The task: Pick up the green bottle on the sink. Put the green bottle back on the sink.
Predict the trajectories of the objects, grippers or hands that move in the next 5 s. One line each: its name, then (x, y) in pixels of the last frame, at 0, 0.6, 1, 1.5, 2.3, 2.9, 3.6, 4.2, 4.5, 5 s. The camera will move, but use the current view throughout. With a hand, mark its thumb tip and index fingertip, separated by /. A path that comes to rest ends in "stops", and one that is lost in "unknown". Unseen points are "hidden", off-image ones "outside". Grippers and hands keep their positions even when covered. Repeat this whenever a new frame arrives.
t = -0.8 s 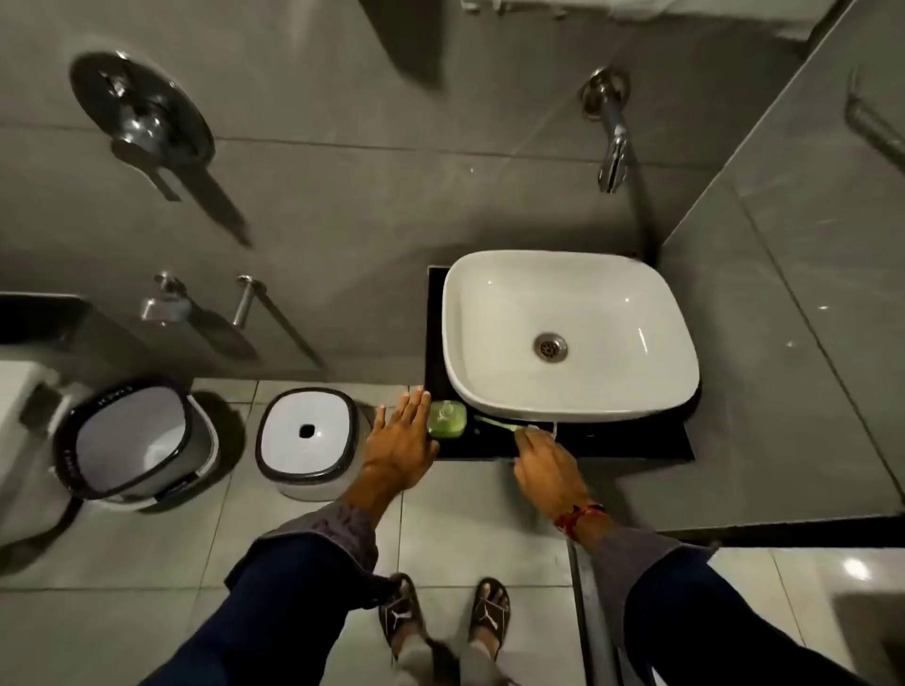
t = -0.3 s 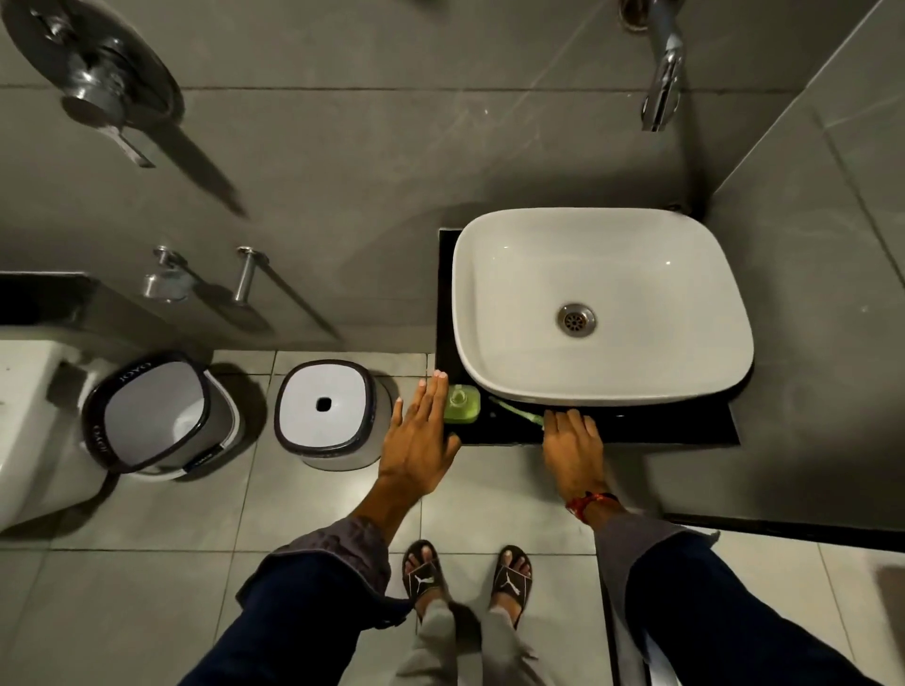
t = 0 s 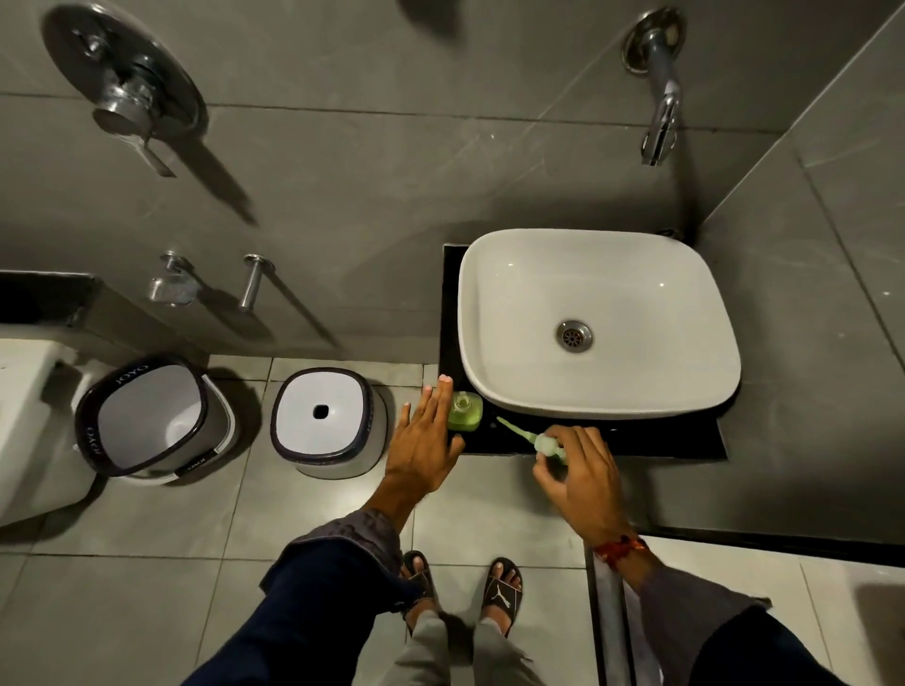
pale green pump head with tube: (546, 446) (493, 409) (464, 408) (463, 407) (465, 403) stops
right hand: (545, 455)/(548, 440) (486, 416)/(496, 402) (456, 409)/(466, 395) (453, 406)/(468, 392) (452, 402)/(471, 393) (454, 412)/(477, 409) (453, 413)/(471, 401) (460, 420)/(472, 405) (457, 411)/(473, 407) (455, 411)/(474, 412)

